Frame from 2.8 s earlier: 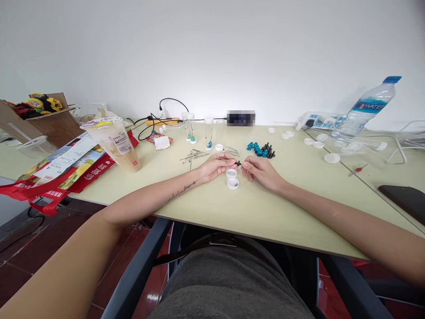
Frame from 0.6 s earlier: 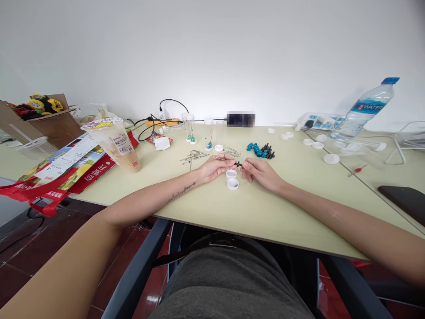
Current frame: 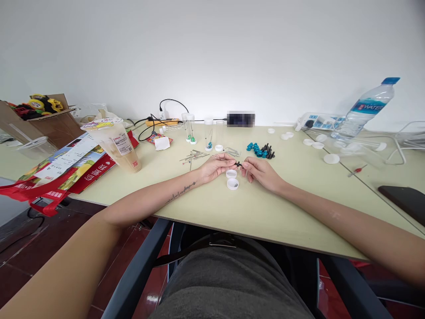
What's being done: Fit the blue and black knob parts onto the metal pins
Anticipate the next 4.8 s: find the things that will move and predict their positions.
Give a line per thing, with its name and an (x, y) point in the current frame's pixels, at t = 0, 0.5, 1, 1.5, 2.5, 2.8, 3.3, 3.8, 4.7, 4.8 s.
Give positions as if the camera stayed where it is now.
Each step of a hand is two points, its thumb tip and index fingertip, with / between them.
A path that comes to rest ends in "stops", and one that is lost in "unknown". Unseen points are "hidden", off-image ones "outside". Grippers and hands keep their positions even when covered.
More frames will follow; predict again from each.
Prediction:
right hand: (244, 164)/(245, 173) (244, 163)/(245, 173) (245, 162)/(245, 173) (245, 161)/(245, 173) (243, 165)/(243, 171) (243, 164)/(244, 171) (245, 161)/(244, 171) (248, 158)/(243, 163) (243, 164)/(244, 170) (242, 166)/(243, 166)

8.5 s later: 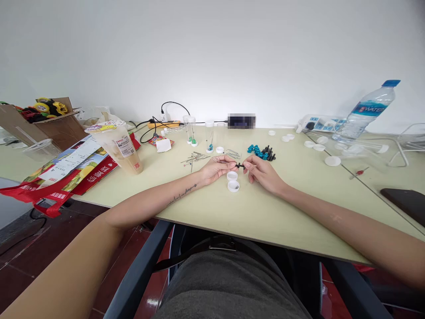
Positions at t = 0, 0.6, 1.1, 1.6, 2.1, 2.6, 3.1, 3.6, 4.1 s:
right hand: (246, 163)/(245, 169) (245, 165)/(246, 175) (243, 168)/(246, 172) (245, 165)/(246, 175) (243, 169)/(246, 172) stops

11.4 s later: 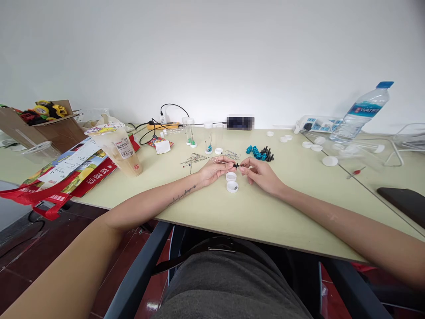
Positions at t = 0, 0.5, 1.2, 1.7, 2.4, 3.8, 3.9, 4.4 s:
right hand: (241, 169)/(241, 169) (243, 166)/(244, 175) (242, 168)/(244, 176) (240, 171)/(244, 170) (241, 169)/(244, 173) (240, 171)/(243, 168) (241, 170)/(244, 171) (243, 167)/(244, 178)

